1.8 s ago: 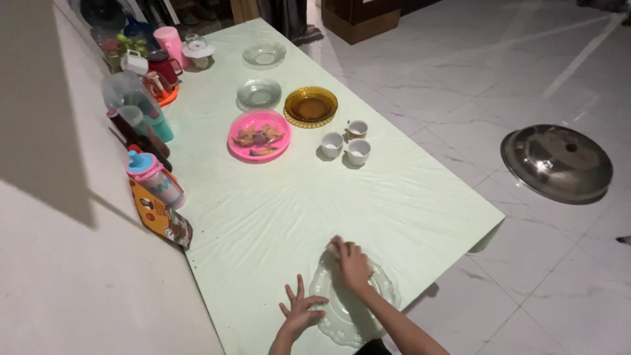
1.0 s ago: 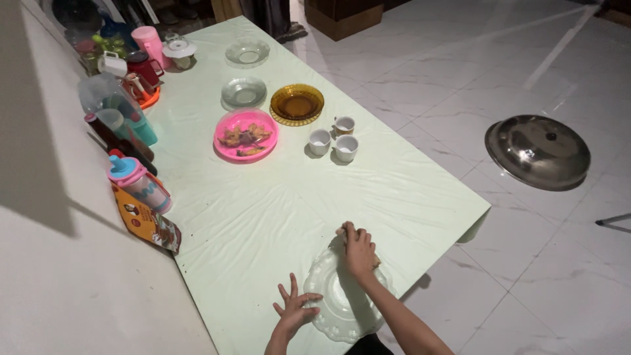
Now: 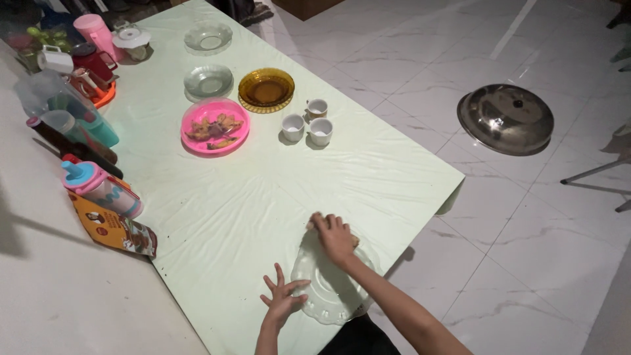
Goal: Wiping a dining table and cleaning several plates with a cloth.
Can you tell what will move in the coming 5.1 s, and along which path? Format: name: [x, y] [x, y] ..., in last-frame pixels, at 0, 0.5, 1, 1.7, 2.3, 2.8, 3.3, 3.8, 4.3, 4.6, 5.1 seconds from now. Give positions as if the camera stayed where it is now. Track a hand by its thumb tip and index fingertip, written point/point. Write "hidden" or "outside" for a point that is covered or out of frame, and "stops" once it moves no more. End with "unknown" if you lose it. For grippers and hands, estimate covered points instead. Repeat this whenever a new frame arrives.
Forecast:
beige floral cloth: [330, 231] [299, 270] [323, 240] [330, 303] [388, 279] [336, 295] [369, 275] [338, 265] [357, 289] [333, 268] [353, 260]
left hand: [309, 299]/[310, 282] [303, 300]/[302, 271] [309, 299]/[309, 287] [308, 302]/[308, 293] [311, 299]/[311, 289] stops
right hand: [322, 235]/[315, 215] [293, 279]/[279, 260] [315, 245]/[313, 223] [319, 311]/[315, 292] [377, 279]/[370, 263] [322, 299]/[321, 283] [350, 272]/[350, 259] [325, 269]/[324, 254] [341, 296]/[344, 283] [319, 271]/[323, 256] [342, 262]/[341, 244]

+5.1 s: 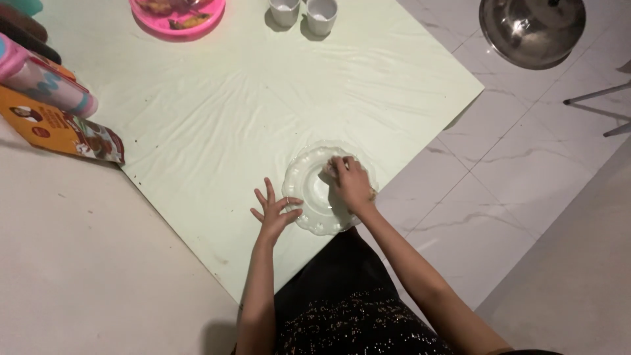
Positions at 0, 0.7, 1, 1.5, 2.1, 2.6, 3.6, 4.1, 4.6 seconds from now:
beige floral cloth: [345, 177] [320, 196] [320, 168] [322, 162] [325, 169] [339, 168] [311, 202] [313, 204] [368, 207]
left hand: [304, 213]/[301, 204] [303, 211]/[300, 205] [303, 212]/[302, 203] [303, 215]/[302, 206] [304, 215]/[303, 206] [287, 191]/[287, 189] [288, 183]/[283, 187] [289, 184]/[278, 178] [291, 195]/[289, 189]
right hand: [333, 178]/[333, 160] [317, 205]/[300, 182] [314, 171]/[309, 146] [313, 164]/[303, 144] [318, 179]/[304, 158] [322, 175]/[324, 145] [302, 212]/[289, 193] [313, 215]/[291, 197] [357, 219]/[342, 204]

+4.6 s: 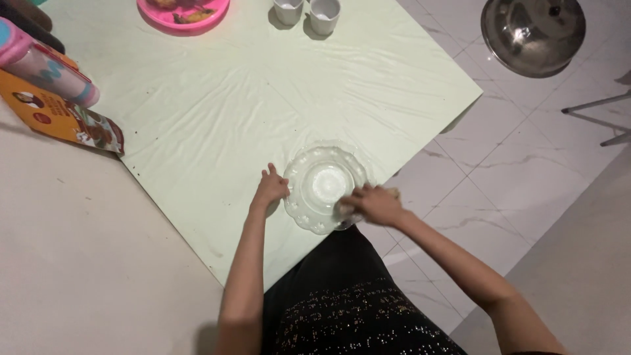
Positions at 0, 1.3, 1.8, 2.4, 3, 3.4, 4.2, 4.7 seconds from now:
beige floral cloth: [365, 204] [317, 170] [314, 171] [325, 167] [302, 199] [349, 192] [371, 196] [357, 194]
left hand: [288, 191]/[287, 186] [288, 191]/[271, 168] [288, 193]/[271, 168] [289, 183]/[272, 171] [279, 165]/[278, 171] [330, 168]/[329, 161] [365, 186]/[363, 179] [359, 188]/[357, 178]
right hand: [354, 216]/[339, 201] [310, 175]/[304, 160] [305, 179]/[299, 158] [318, 176]/[317, 149] [297, 208]/[296, 186] [355, 175]/[350, 171] [395, 175]/[370, 176] [371, 189]/[376, 172]

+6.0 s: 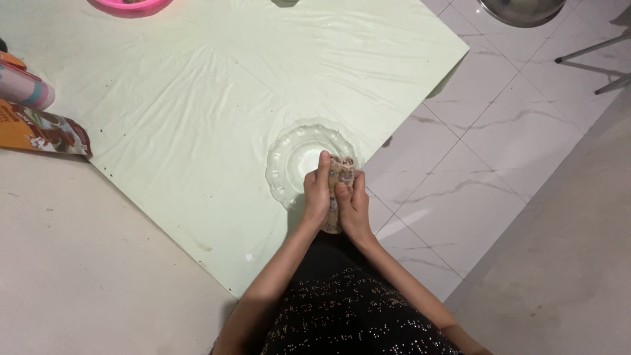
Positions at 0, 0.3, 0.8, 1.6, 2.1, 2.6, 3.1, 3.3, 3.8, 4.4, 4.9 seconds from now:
beige floral cloth: [338, 190] [337, 193] [320, 174] [341, 177] [341, 184] [338, 183] [338, 185] [340, 184] [341, 185] [341, 185] [333, 186]
left hand: [323, 155]/[340, 176] [322, 156]/[343, 175] [274, 152]/[304, 144] [325, 184]/[326, 149] [319, 178]/[328, 152] [315, 166]/[319, 144] [320, 176]/[316, 156] [324, 182]/[319, 157] [325, 173]/[324, 157] [329, 185]/[326, 160] [325, 182]/[329, 185]
right hand: [341, 183]/[343, 174] [346, 182]/[341, 176] [334, 200]/[337, 182] [370, 199]/[373, 160] [371, 194]/[369, 163] [369, 192]/[359, 182] [368, 195]/[356, 185] [378, 179]/[377, 151] [365, 189]/[365, 157] [367, 191]/[363, 174] [347, 205]/[352, 177]

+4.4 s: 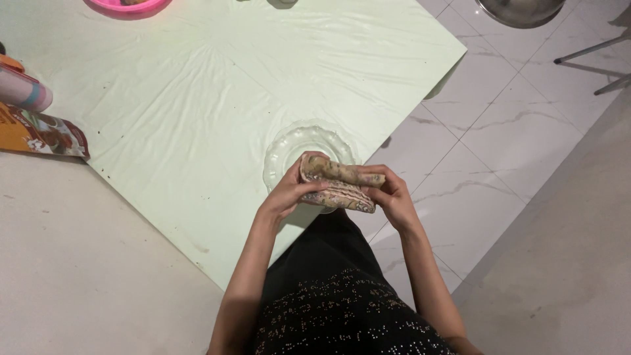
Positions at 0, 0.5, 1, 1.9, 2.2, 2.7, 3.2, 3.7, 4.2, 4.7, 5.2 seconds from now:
beige floral cloth: [340, 184] [332, 186] [338, 154] [351, 185] [339, 162] [341, 204] [313, 214] [393, 182] [367, 158] [369, 123] [357, 125]
clear scalloped glass plate: [310, 169] [310, 169] [310, 169] [315, 175] [312, 175] [315, 175] [316, 176] [313, 178] [305, 165] [307, 137] [317, 134]
left hand: [328, 185]/[325, 160] [324, 182]/[328, 185] [297, 179]/[275, 150] [281, 177]/[277, 178] [281, 179]/[276, 179] [280, 176]/[277, 177] [280, 177]/[276, 178] [280, 180]/[277, 180] [271, 175]/[268, 172] [281, 162]/[275, 161] [331, 130]/[323, 124]
right hand: [365, 191]/[361, 174] [346, 205]/[351, 176] [344, 170]/[351, 143] [342, 192]/[342, 180] [334, 169]/[334, 148] [328, 214]/[328, 198] [306, 228]/[305, 204] [386, 183]/[396, 162] [378, 134]/[351, 135] [378, 97]/[356, 104] [364, 98]/[349, 100]

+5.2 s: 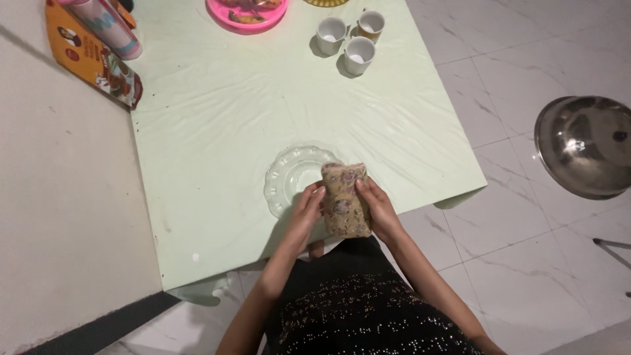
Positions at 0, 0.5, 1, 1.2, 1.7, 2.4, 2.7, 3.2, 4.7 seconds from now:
beige floral cloth: [346, 200] [328, 199] [325, 188] [333, 188] [333, 188] [317, 183] [317, 187] stops
left hand: [321, 191]/[322, 184] [313, 178]/[318, 177] [302, 180]/[297, 172] [301, 189]/[296, 182] [297, 191]/[308, 183] [300, 195]/[281, 167] [298, 209]/[288, 194] [299, 216]/[290, 202] [298, 202]/[302, 200]
right hand: [361, 182]/[352, 177] [348, 188]/[341, 183] [351, 192]/[348, 185] [360, 186]/[358, 178] [361, 202]/[351, 189] [349, 209]/[341, 195] [359, 215]/[350, 189] [347, 202]/[346, 187] [346, 193]/[343, 195]

